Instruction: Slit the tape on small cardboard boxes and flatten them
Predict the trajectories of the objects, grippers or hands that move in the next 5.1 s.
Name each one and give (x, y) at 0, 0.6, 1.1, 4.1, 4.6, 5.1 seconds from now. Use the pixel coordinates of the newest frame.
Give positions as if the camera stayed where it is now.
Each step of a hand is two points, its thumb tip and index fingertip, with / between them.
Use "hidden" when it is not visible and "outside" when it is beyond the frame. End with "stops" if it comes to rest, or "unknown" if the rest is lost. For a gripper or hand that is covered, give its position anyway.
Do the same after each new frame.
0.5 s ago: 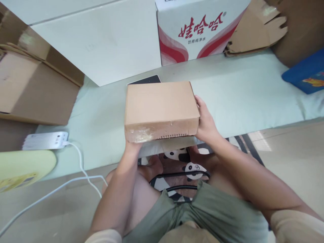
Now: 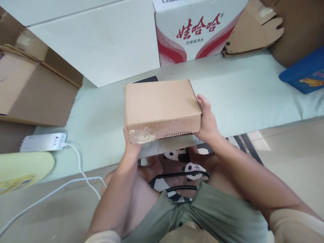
small brown cardboard box: (163, 111) (162, 105) (165, 106) (171, 152) (182, 147) (172, 134)
left hand: (142, 119)/(137, 120) (139, 119)/(133, 113) (136, 140)/(127, 104) unknown
right hand: (181, 126)/(196, 96) (198, 111)/(198, 97) (204, 108)/(200, 94) (184, 136)/(181, 122) (195, 113)/(192, 118) (195, 113)/(201, 118)

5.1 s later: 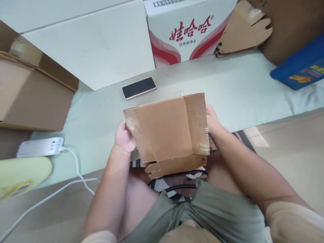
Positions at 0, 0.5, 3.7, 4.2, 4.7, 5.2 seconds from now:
small brown cardboard box: (168, 134) (148, 107) hidden (231, 35) stops
small brown cardboard box with black writing: (33, 95) (33, 95) outside (9, 178) (121, 142) (125, 124)
left hand: (126, 115)/(139, 120) (115, 112)/(118, 110) unknown
right hand: (189, 113)/(195, 117) (204, 92)/(197, 104) outside (138, 151)/(143, 166) (174, 153)/(170, 160) (168, 132)/(169, 107)

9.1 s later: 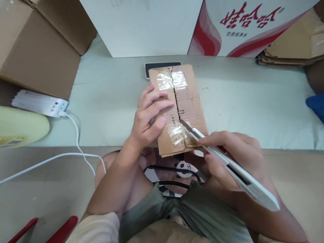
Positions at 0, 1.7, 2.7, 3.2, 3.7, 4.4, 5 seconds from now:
small brown cardboard box with black writing: (178, 109) (190, 119) (205, 137) (206, 138) (205, 136) (186, 106) (192, 105)
white utility knife: (233, 167) (291, 148) (251, 147) (270, 162) (295, 157) (221, 108) (232, 105)
left hand: (165, 118)/(174, 107) (177, 135)/(187, 115) (187, 140)/(199, 121) (186, 140)/(196, 121) (184, 138)/(194, 119) (164, 109)/(165, 98) (171, 120)/(171, 99)
right hand: (206, 152)/(201, 150) (257, 140)/(247, 131) (224, 129)/(217, 130) (234, 142)/(225, 145) (260, 137)/(247, 129) (221, 113)/(218, 105) (208, 113)/(206, 114)

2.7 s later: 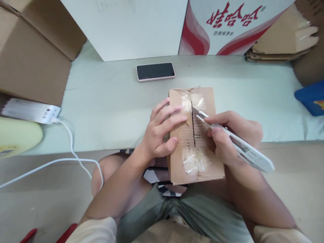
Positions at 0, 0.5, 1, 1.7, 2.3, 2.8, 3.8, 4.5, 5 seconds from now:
small brown cardboard box with black writing: (195, 135) (196, 136) (194, 134) (176, 105) (183, 105) (182, 106) (182, 103) (183, 101) (180, 95)
white utility knife: (235, 142) (251, 155) (273, 148) (213, 106) (223, 103) stops
left hand: (177, 139)/(188, 119) (176, 139)/(186, 120) (174, 137)/(184, 118) (154, 110)/(156, 99) (163, 121)/(163, 99) (164, 122)/(163, 99) (166, 124)/(165, 98) (172, 147)/(166, 97) (160, 137)/(163, 100)
right hand: (212, 126)/(205, 127) (220, 138)/(213, 142) (244, 131)/(232, 125) (213, 110)/(210, 103) (199, 111)/(198, 113) (203, 108)/(195, 115) (204, 108)/(198, 114) (206, 107)/(199, 112) (205, 107)/(197, 111)

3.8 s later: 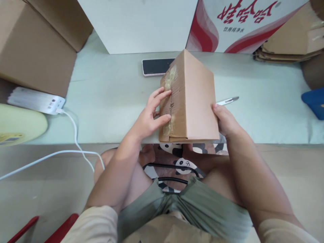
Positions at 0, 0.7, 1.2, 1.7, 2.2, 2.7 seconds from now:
small brown cardboard box with black writing: (188, 99) (190, 97) (187, 90) (185, 93) (180, 92) (175, 86)
left hand: (172, 119)/(171, 93) (177, 142)/(173, 91) (167, 130)/(171, 94) (147, 109)/(156, 99) (158, 110)/(162, 97) (169, 108)/(159, 99)
right hand: (210, 105)/(203, 112) (212, 103)/(204, 109) (211, 103)/(202, 108) (243, 99)/(233, 99) (206, 115)/(221, 106) (207, 109)/(223, 104)

